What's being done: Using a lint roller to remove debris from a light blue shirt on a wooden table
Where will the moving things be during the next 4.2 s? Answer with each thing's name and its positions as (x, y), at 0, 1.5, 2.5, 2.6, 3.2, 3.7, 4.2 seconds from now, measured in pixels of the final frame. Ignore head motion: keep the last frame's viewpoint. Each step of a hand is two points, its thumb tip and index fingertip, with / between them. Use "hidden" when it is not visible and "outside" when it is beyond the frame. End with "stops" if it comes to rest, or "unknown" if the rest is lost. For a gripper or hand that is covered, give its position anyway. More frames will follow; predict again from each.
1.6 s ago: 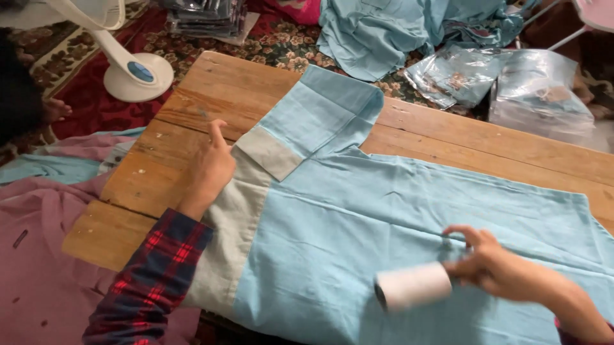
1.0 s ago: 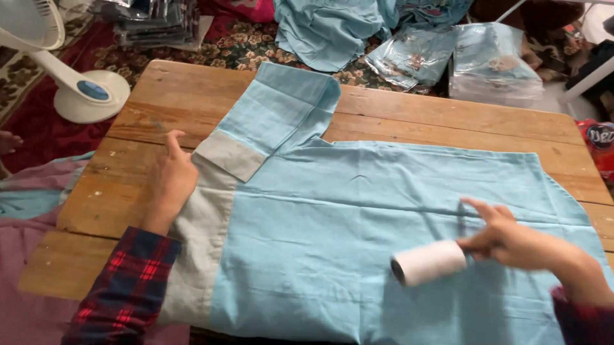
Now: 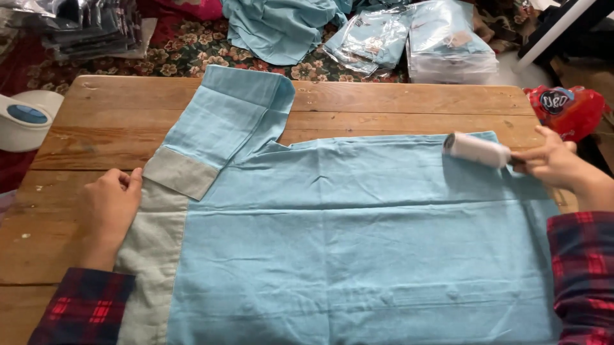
light blue shirt with grey yoke: (324, 230) (320, 219) (329, 210) (331, 212) (330, 213) (324, 212) (325, 212)
lint roller with dark handle: (486, 152) (499, 94) (368, 264) (373, 283) (404, 255) (474, 219) (463, 183)
left hand: (139, 170)/(128, 190) (132, 109)/(127, 107) (121, 287)/(104, 261) (118, 292)/(120, 273) (114, 278)/(116, 257) (109, 284)/(102, 264) (112, 285)/(105, 266)
right hand: (518, 170)/(511, 157) (509, 119)/(518, 115) (400, 327)/(393, 297) outside/(400, 309) (452, 293)/(434, 273) (537, 233)/(502, 215) (517, 193)/(486, 182)

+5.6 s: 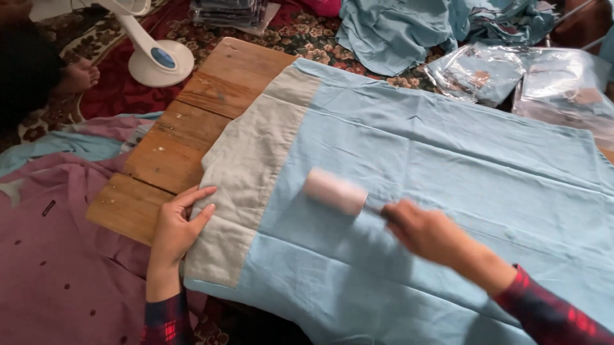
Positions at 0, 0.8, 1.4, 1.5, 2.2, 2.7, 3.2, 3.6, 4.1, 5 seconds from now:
light blue shirt with grey yoke: (398, 206) (388, 212) (387, 213) (391, 212) (403, 224) (412, 218) (404, 218) (417, 220) (431, 190) (420, 194)
lint roller with dark handle: (347, 196) (262, 195) (241, 185) (262, 172) (466, 284) (418, 304) outside (561, 268) (571, 194) (588, 335)
left hand: (213, 208)/(214, 188) (196, 211)/(205, 186) (196, 209)/(199, 179) (193, 211)/(198, 179) (194, 211)/(201, 180) (197, 209)/(204, 178) (203, 200)/(199, 177) (220, 216)/(217, 185) (263, 177)/(240, 138) (237, 242)/(247, 216)
right hand: (390, 227)/(384, 213) (308, 190)/(305, 181) (291, 202)/(285, 189) (311, 172)/(305, 162) outside/(505, 318) outside/(454, 343) outside (589, 336)/(598, 318) (597, 242)/(601, 239) outside

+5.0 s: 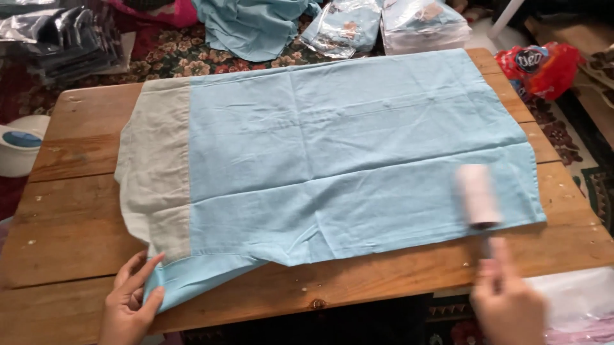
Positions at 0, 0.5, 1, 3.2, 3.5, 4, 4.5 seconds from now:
light blue shirt with grey yoke: (317, 158) (320, 162) (312, 164) (311, 182) (310, 172) (302, 173) (307, 171)
lint roller with dark handle: (480, 208) (545, 195) (269, 254) hidden (478, 122) (468, 120) (470, 122)
left hand: (160, 289)/(158, 260) (161, 290)/(158, 258) (159, 294)/(140, 254) (76, 283)/(76, 230) (173, 261)/(143, 210) (46, 247)/(61, 222) (136, 229)/(146, 178)
right hand: (487, 268)/(500, 238) (555, 242)/(565, 225) (317, 302)/(305, 271) unknown

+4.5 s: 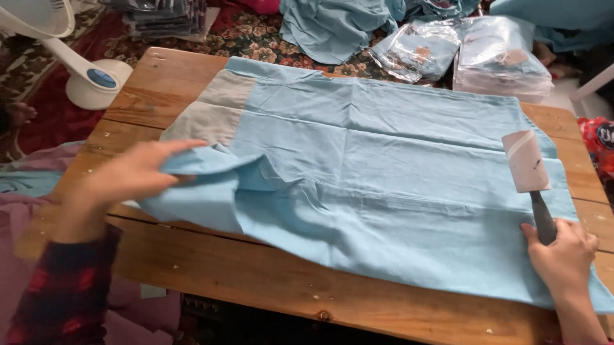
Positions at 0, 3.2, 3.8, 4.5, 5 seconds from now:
light blue shirt with grey yoke: (350, 177) (348, 157) stops
lint roller with dark handle: (531, 177) (545, 186) (497, 249) (464, 223) (395, 246)
left hand: (187, 183)/(206, 140) (180, 182)/(168, 181) (173, 195)/(159, 200) (166, 199)/(156, 202) (168, 204)/(155, 198)
right hand: (526, 226)/(544, 232) (521, 250)/(528, 261) (499, 308)/(516, 292) (487, 278)/(496, 257) (464, 251)/(433, 231)

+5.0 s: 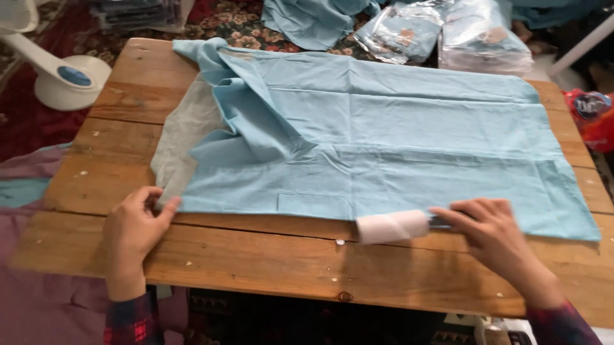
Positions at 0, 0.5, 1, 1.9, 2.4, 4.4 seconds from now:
light blue shirt with grey yoke: (357, 144) (347, 144) (335, 149) (325, 148) (338, 143) (340, 183)
lint roller with dark handle: (406, 225) (382, 195) (291, 190) (190, 158) (427, 219) (517, 180)
left hand: (177, 202)/(162, 197) (173, 205)/(159, 196) (169, 206)/(151, 185) (148, 199)/(132, 183) (148, 199)/(152, 188) (239, 16)/(245, 7)
right hand: (472, 224)/(443, 207) (444, 209)/(410, 187) (343, 178)/(322, 169) (243, 173)/(228, 159) (460, 262)/(454, 230) (514, 222)/(522, 222)

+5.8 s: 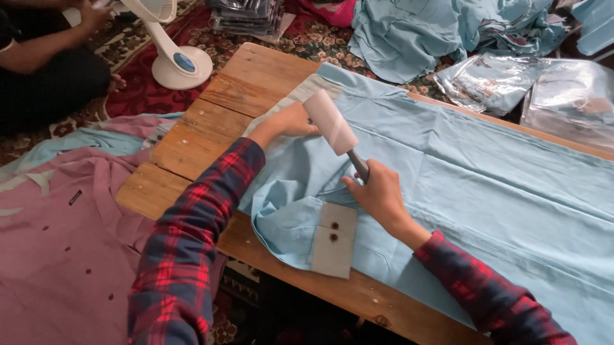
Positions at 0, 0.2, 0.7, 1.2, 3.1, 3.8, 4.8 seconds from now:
light blue shirt with grey yoke: (413, 201) (416, 198) (416, 190) (410, 191) (404, 183) (402, 189) (402, 190)
lint roller with dark handle: (338, 135) (376, 119) (385, 126) (387, 123) (359, 126) (362, 163) (296, 186)
left hand: (326, 133)/(319, 127) (325, 122)/(320, 122) (324, 234)/(328, 188) (238, 278)/(234, 300) (211, 324)/(198, 263) (170, 270)/(177, 227) (216, 191)/(222, 158)
right hand: (349, 182)/(367, 180) (373, 176)/(385, 174) (381, 175)/(392, 173) (382, 174)/(396, 170) (372, 167)/(382, 166) (386, 207)/(380, 177) (351, 211)/(326, 186)

